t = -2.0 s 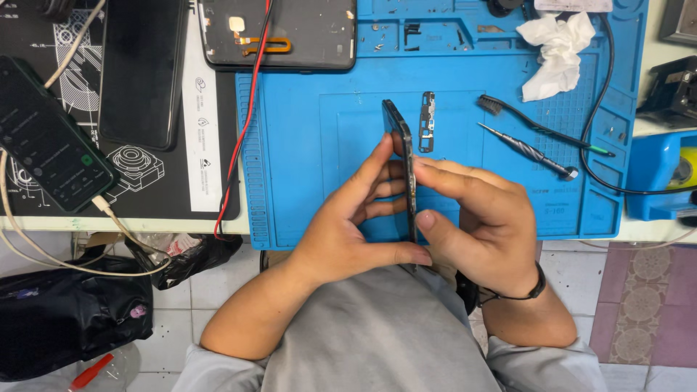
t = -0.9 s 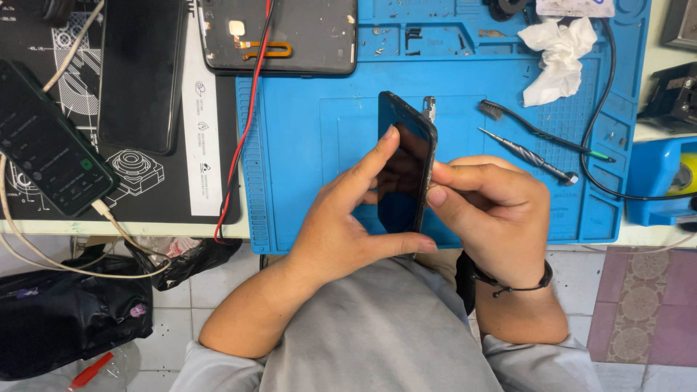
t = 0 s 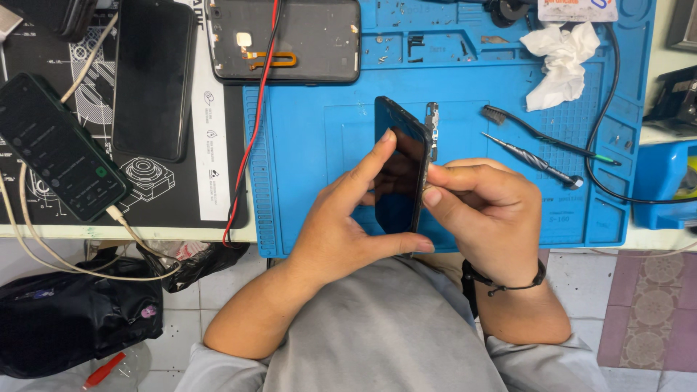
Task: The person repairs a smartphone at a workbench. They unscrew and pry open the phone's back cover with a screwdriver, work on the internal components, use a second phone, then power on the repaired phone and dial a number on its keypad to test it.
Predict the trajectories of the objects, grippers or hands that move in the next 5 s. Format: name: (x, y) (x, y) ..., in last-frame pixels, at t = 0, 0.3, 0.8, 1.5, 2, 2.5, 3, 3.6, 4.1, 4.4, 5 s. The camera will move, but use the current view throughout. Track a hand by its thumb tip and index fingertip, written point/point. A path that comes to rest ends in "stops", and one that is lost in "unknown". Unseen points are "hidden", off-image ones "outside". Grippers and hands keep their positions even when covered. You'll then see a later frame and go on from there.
black Oppo smartphone with exposed internals: (401, 174) (402, 175) (403, 173) (397, 182) (406, 179) (411, 169) (413, 189) (400, 192) (394, 203) (397, 207) (389, 210)
small black and silver cover bracket: (433, 130) (433, 130) (433, 130) (433, 130) (433, 130) (433, 130) (433, 130) (433, 130) (433, 130) (419, 141) (426, 146)
left hand: (426, 251)/(391, 131) (428, 252)/(394, 132) (428, 252)/(393, 134) (423, 262)/(386, 143) (439, 254)/(391, 138) (378, 193)/(351, 134) (315, 181)/(277, 133) (352, 231)/(329, 149) (349, 240)/(338, 164) (354, 242)/(344, 166) (356, 244)/(327, 171)
right hand: (428, 194)/(432, 171) (429, 196)/(434, 173) (431, 193)/(434, 173) (426, 206)/(428, 184) (435, 202)/(441, 171) (438, 181)/(444, 139) (429, 200)/(424, 199) (415, 232)/(392, 209) (438, 166)/(449, 168) (418, 158)/(409, 117) (430, 134)/(422, 120)

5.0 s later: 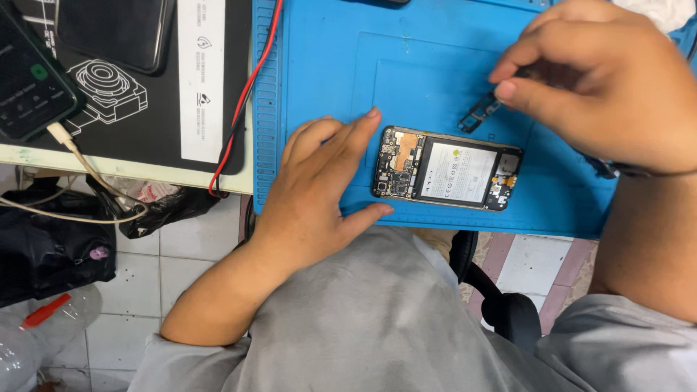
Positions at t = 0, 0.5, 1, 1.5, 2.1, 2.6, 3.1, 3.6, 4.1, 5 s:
black Oppo smartphone with exposed internals: (446, 169) (446, 169) (417, 188) (436, 182) (444, 165) (438, 166) (436, 171) (406, 177) (414, 175) (449, 170)
small black and silver cover bracket: (486, 107) (388, 158) (383, 160) (387, 154) (386, 150) (380, 146) (380, 147) (386, 152) (390, 147) (399, 153)
left hand: (387, 212)/(377, 116) (377, 208)/(367, 151) (375, 194)/(371, 144) (377, 196)/(379, 169) (375, 195)/(373, 166) (370, 188)/(371, 164) (370, 190)/(371, 164) (375, 190)/(381, 146) (380, 189)/(385, 145) (374, 203)/(376, 160)
right hand: (505, 90)/(502, 71) (395, 160)/(389, 139) (387, 151)/(382, 135) (389, 133)/(385, 118) (397, 130)/(394, 120) (393, 134)/(386, 121) (396, 135)/(390, 125) (417, 154)/(385, 121) (420, 151)/(388, 130) (453, 68)/(441, 34)

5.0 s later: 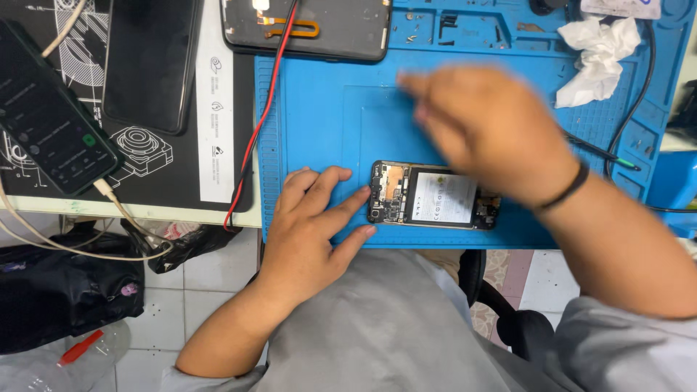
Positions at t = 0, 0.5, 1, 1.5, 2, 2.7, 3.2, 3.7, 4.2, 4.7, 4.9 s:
silver spiral-grip precision screwdriver: hidden hidden outside (471, 149) (483, 193) (471, 207) (477, 211) (450, 221) (446, 220) (477, 204) (490, 164)
phone back cover with orange flex cable: (306, 24) (306, 31) (305, 39) stops
left hand: (368, 230)/(366, 191) (366, 231)/(359, 193) (369, 231)/(358, 191) (391, 158)/(388, 136) (412, 199)/(405, 181) (402, 223)/(397, 211) (384, 230)/(378, 215) (380, 245)/(372, 228) (373, 238)/(367, 223) (374, 231)/(368, 179) (384, 226)/(373, 174)

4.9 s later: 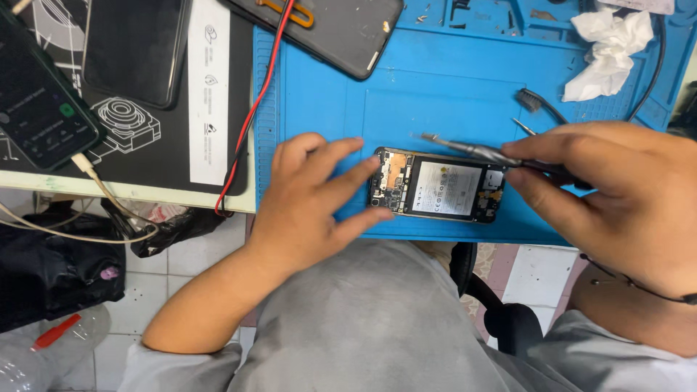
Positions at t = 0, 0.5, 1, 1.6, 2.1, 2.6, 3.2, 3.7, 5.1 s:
black Oppo smartphone with exposed internals: (438, 186) (429, 188) (412, 189) (402, 199) (401, 197) (398, 198) (390, 195) (437, 187) (437, 187)
silver spiral-grip precision screwdriver: (495, 157) (426, 162) (405, 163) (387, 156) (386, 161) hidden hidden (482, 176) (463, 201)
left hand: (384, 217)/(375, 163) (401, 238)/(385, 171) (402, 242)/(383, 176) (402, 247)/(384, 176) (392, 251)/(381, 176) (391, 248)/(381, 175) (394, 243)/(382, 177) (392, 203)/(388, 183) (392, 212)/(390, 197)
right hand: (517, 178)/(521, 154) (457, 175)/(452, 164) (439, 185)/(431, 176) (428, 181)/(430, 165) (433, 183)/(422, 158) (431, 184)/(419, 162) (430, 187)/(424, 169) (493, 195)/(519, 160) (479, 206)/(488, 196)

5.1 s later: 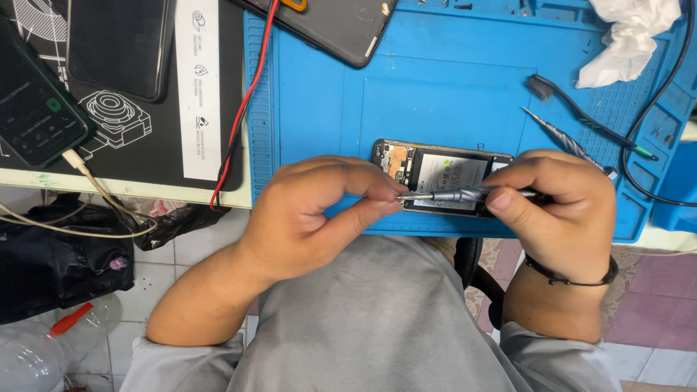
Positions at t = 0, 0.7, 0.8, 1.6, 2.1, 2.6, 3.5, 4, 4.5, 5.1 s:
black Oppo smartphone with exposed internals: (441, 177) (436, 179) (433, 176) (404, 163) (400, 162) (401, 166) (438, 178) stops
silver spiral-grip precision screwdriver: (466, 195) (443, 190) (432, 190) (390, 186) (384, 187) (388, 189) (459, 172) (466, 185) (463, 194) (463, 196)
left hand: (389, 208)/(387, 192) (368, 206)/(352, 147) (368, 205)/(354, 146) (370, 210)/(373, 167) (371, 203)/(344, 146) (374, 201)/(331, 144) (367, 212)/(341, 176) (395, 206)/(387, 186) (384, 208)/(373, 192) (386, 217)/(378, 202)
right hand: (483, 200)/(493, 190) (468, 207)/(469, 187) (459, 204)/(460, 188) (435, 211)/(428, 200) (437, 210)/(426, 197) (440, 198)/(440, 193) (464, 190)/(474, 158) (482, 188)/(493, 178) (489, 191)/(496, 181) (485, 193)/(497, 186)

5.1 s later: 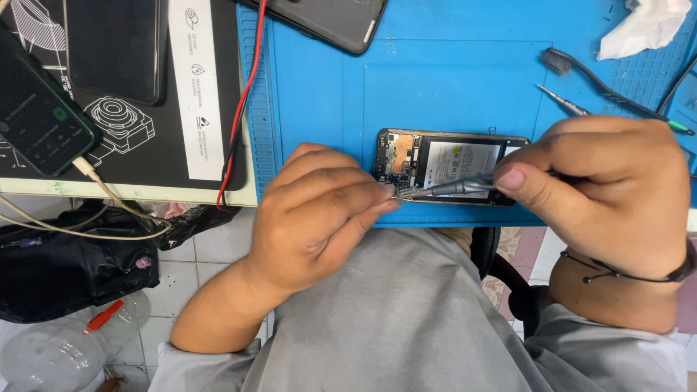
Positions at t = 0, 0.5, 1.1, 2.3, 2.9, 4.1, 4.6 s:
black Oppo smartphone with exposed internals: (450, 167) (435, 171) (402, 161) (393, 177) (386, 186) (444, 163) (444, 163)
silver spiral-grip precision screwdriver: (474, 184) (429, 160) (405, 162) hidden hidden (501, 190) (492, 190)
left hand: (391, 209)/(382, 195) (368, 156)/(313, 66) (372, 150)/(336, 51) (376, 147)/(343, 50) (374, 148)/(345, 57) (418, 212)/(411, 192) (399, 205)/(387, 192)
right hand: (497, 179)/(510, 171) (472, 178)/(456, 164) (452, 194)/(419, 175) (432, 160)/(438, 162) (421, 179)/(435, 168) (512, 197)/(534, 170) (514, 192)/(533, 172)

